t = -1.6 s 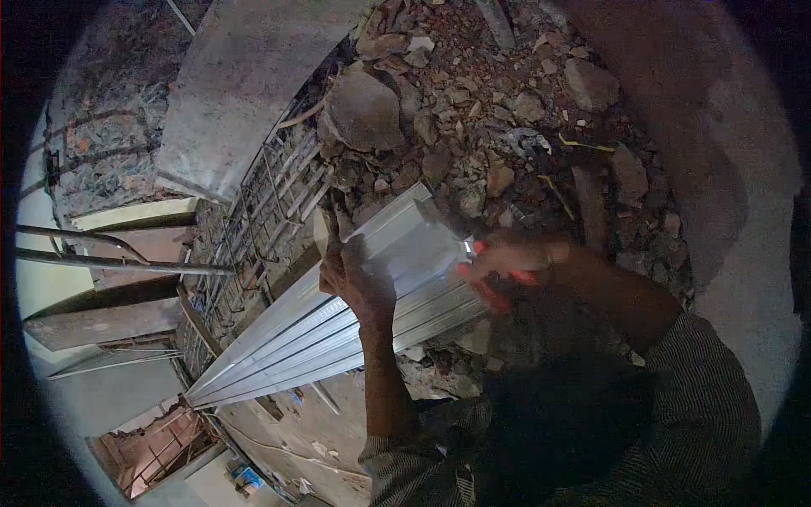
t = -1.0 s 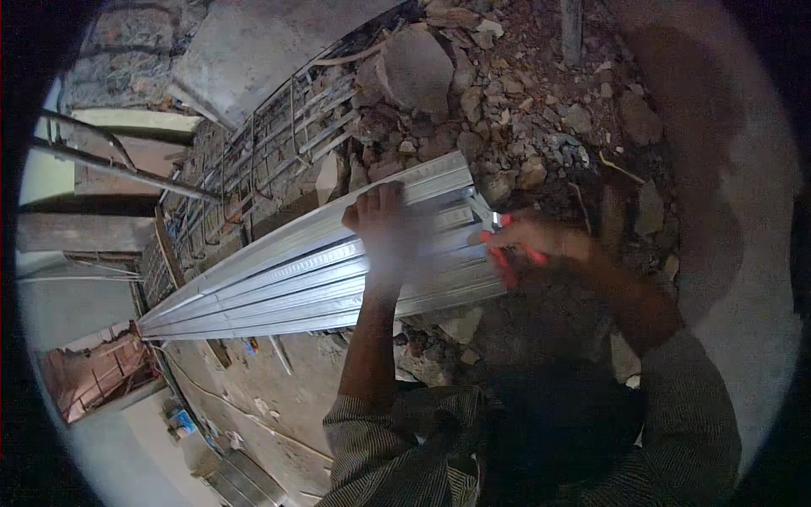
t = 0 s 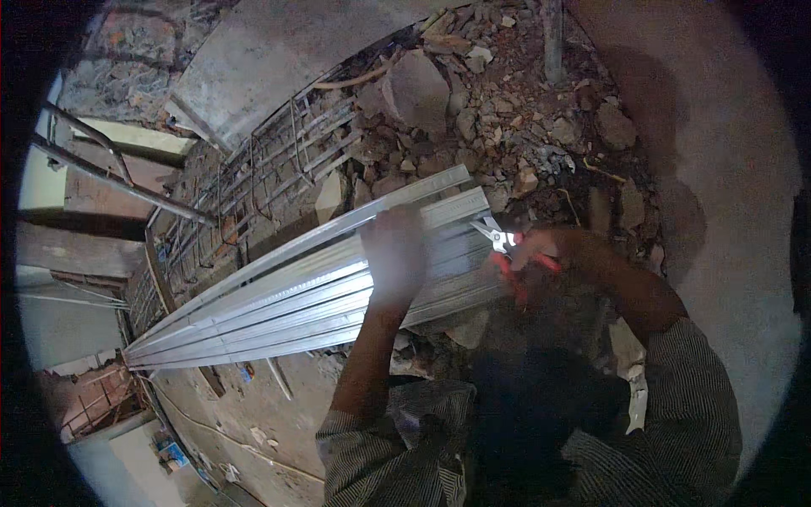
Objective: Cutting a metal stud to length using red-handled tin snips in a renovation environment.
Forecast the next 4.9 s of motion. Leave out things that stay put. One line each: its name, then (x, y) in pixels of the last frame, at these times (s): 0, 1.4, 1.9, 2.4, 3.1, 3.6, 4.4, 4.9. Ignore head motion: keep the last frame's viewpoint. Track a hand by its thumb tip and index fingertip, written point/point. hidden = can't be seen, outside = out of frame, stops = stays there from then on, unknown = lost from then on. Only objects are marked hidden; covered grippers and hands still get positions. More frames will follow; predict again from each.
red-handled tin snips: (506, 246) (524, 282) (533, 316) (514, 279) (480, 248) stops
long silver metal stud: (298, 245) (275, 260) stops
long silver metal stud: (304, 271) (301, 262) (294, 267) (293, 269) (293, 270) (290, 271) (287, 273) (281, 275)
left hand: (414, 229)/(411, 211) (418, 221)/(412, 205) (431, 225)/(420, 210) (430, 229)/(421, 211) (425, 235)/(417, 216) (426, 235)/(416, 218) (423, 226)/(417, 216) (434, 232)/(418, 213)
right hand: (520, 266)/(515, 271) (522, 296)/(512, 313) (550, 329)/(534, 331) (511, 302)/(512, 310) (473, 255)/(474, 259) stops

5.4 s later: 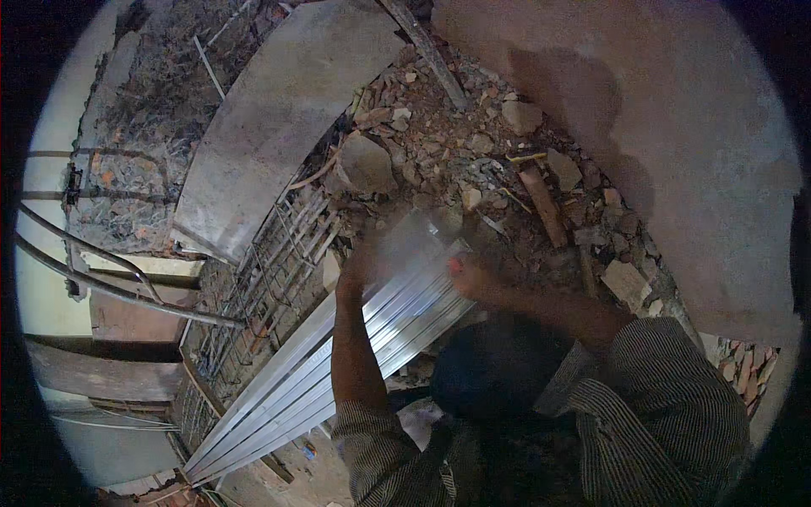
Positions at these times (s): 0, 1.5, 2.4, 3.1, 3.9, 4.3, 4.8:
red-handled tin snips: (454, 261) (450, 258) (451, 261) (447, 258) stops
left hand: (407, 261)/(387, 235) (417, 255)/(396, 235) (404, 275)/(397, 275) (409, 269)/(397, 239) (402, 272)/(384, 248) (402, 271)/(384, 252) (397, 276)/(385, 252)
right hand: (459, 263)/(463, 262) (452, 262)/(457, 267) (445, 270)/(450, 276) (437, 271)/(448, 284) (431, 269)/(436, 276) (430, 269)/(432, 274) (432, 272)/(440, 283)

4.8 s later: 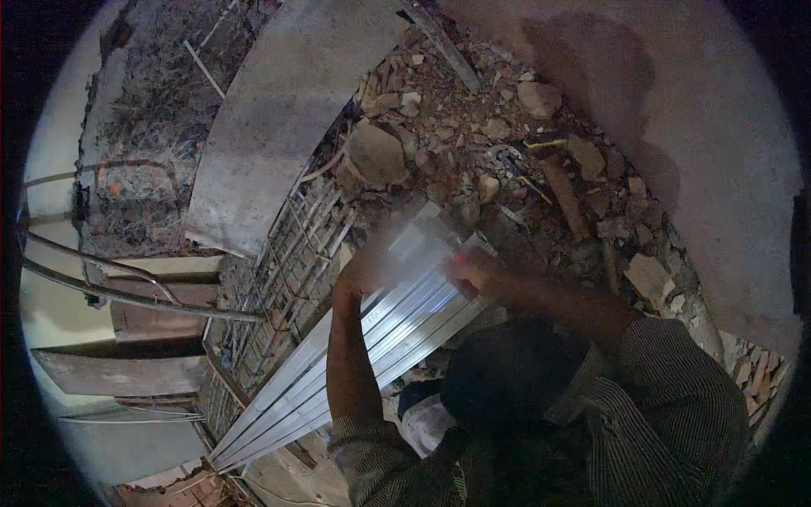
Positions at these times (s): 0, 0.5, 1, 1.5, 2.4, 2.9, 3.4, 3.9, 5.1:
red-handled tin snips: (457, 255) (453, 252) (460, 243) (533, 210) (533, 266) (516, 241) (484, 240) (479, 226) (485, 239)
long silver metal stud: (305, 341) (305, 341) (305, 341) (305, 341) (305, 341) (318, 321) (329, 322) (331, 316) (336, 310)
long silver metal stud: (313, 351) (314, 350) (316, 349) (324, 331) (337, 330) stops
left hand: (410, 275)/(398, 250) (414, 271)/(411, 244) (422, 279)/(413, 241) (431, 253)/(416, 232) (424, 238)/(401, 224) (414, 255)/(398, 237) (412, 263)/(391, 246) (412, 271)/(392, 255) (430, 271)/(412, 250)
right hand: (447, 270)/(456, 280) (447, 264)/(452, 271) (449, 256)/(450, 264) (519, 220)/(519, 215) (527, 280)/(528, 273) (513, 252)/(525, 259) (481, 256)/(490, 265) (476, 237)/(488, 246) (483, 252)/(477, 241)

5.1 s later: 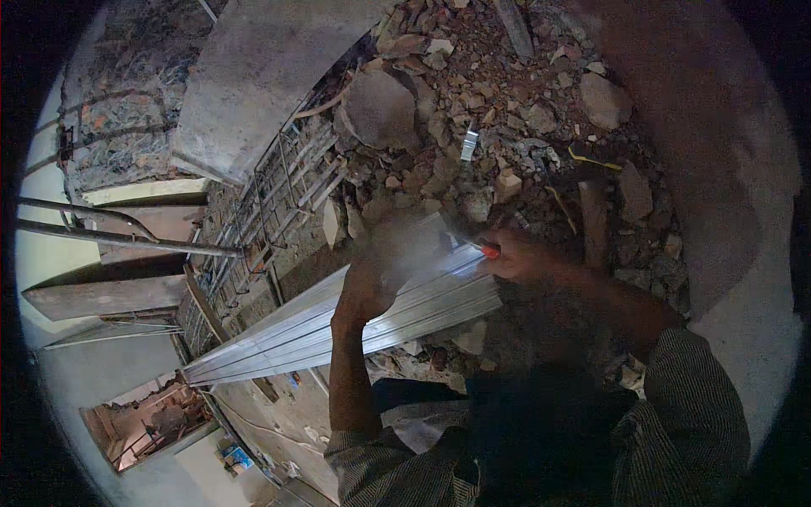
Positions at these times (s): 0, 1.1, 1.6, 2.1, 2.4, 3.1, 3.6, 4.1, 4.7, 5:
red-handled tin snips: (487, 250) (479, 259) (478, 262) (470, 262) (477, 247) (469, 261) (449, 262) (441, 270) (423, 260) (431, 260)
long silver metal stud: (302, 300) (302, 307) (306, 302) (305, 300) (304, 294) (300, 287) (280, 305) (258, 319) (254, 315) (251, 306)
left hand: (413, 273)/(399, 242) (405, 263)/(381, 219) (404, 264)/(393, 235) (404, 262)/(391, 220) (403, 235)/(390, 214) (397, 247)/(383, 218) (381, 269)/(369, 247) (366, 280)/(378, 218) (348, 249)/(326, 234) (338, 244)/(325, 217)
right hand: (480, 268)/(478, 246) (476, 276)/(476, 258) (477, 277)/(483, 265) (459, 268)/(473, 263) (470, 260)/(484, 259) (461, 262)/(471, 252) (436, 269)/(444, 264) (428, 276)/(436, 263) (421, 259)/(428, 244) (425, 265)/(429, 252)

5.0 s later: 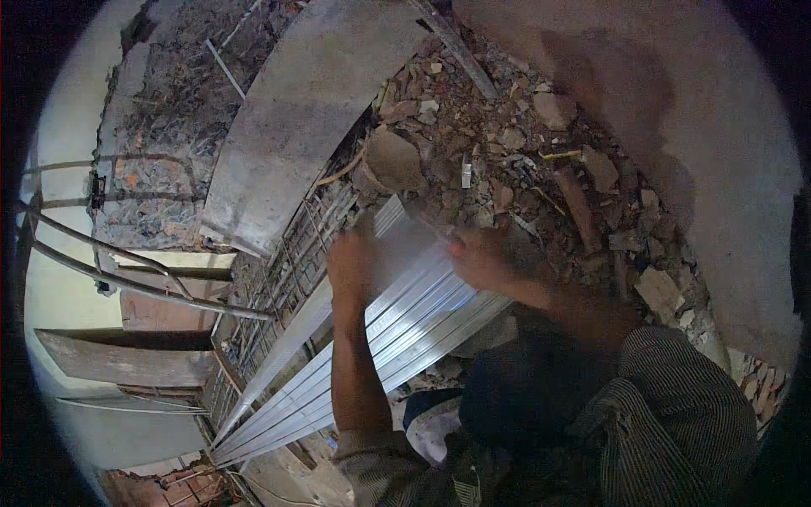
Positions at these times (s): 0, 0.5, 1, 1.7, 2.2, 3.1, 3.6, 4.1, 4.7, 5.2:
red-handled tin snips: (454, 246) (450, 246) (447, 250) (443, 239) (448, 246) (441, 244) (440, 242) (437, 244) (497, 245) (487, 251)
left hand: (379, 246)/(366, 227) (396, 254)/(385, 227) (398, 261)/(387, 231) (397, 247)/(373, 233) (395, 249)/(373, 231) (393, 234)/(382, 227) (383, 253)/(371, 221) (390, 240)/(372, 214) (381, 241)/(362, 214) (395, 246)/(371, 213)
right hand: (450, 249)/(451, 242) (437, 258)/(451, 244) (422, 268)/(432, 244) (438, 260)/(444, 243) (435, 253)/(448, 243) (426, 254)/(428, 229) (429, 260)/(426, 237) (437, 276)/(433, 234) (519, 247)/(502, 220) (507, 268)/(491, 240)

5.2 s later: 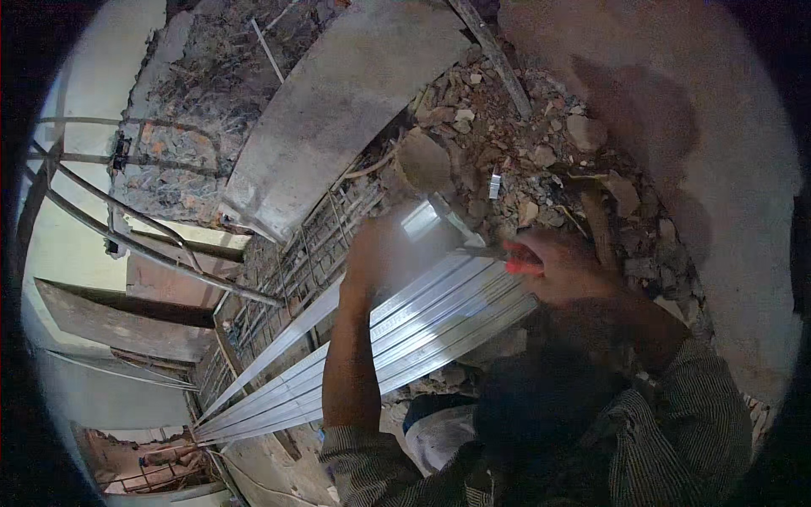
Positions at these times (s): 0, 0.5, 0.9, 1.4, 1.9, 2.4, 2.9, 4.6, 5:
red-handled tin snips: (513, 259) (501, 202) (510, 271) (479, 258) (473, 255) (479, 258) (478, 253) (480, 261) (485, 261)
long silver metal stud: (307, 317) (311, 331) (317, 320) (316, 324) (316, 322) (322, 322) (321, 324) (332, 322) (328, 318)
left hand: (422, 244)/(402, 209) (435, 259)/(423, 225) (431, 259)/(416, 227) (438, 258)/(419, 224) (438, 253)/(418, 235) (450, 253)/(424, 238) (450, 249)/(420, 237) (431, 260)/(420, 235) (431, 256)/(427, 231)
right hand: (530, 277)/(518, 248) (529, 209)/(518, 183) (510, 301)/(501, 283) (480, 281)/(469, 254) (471, 262)/(479, 258) (475, 263)/(477, 253) stops

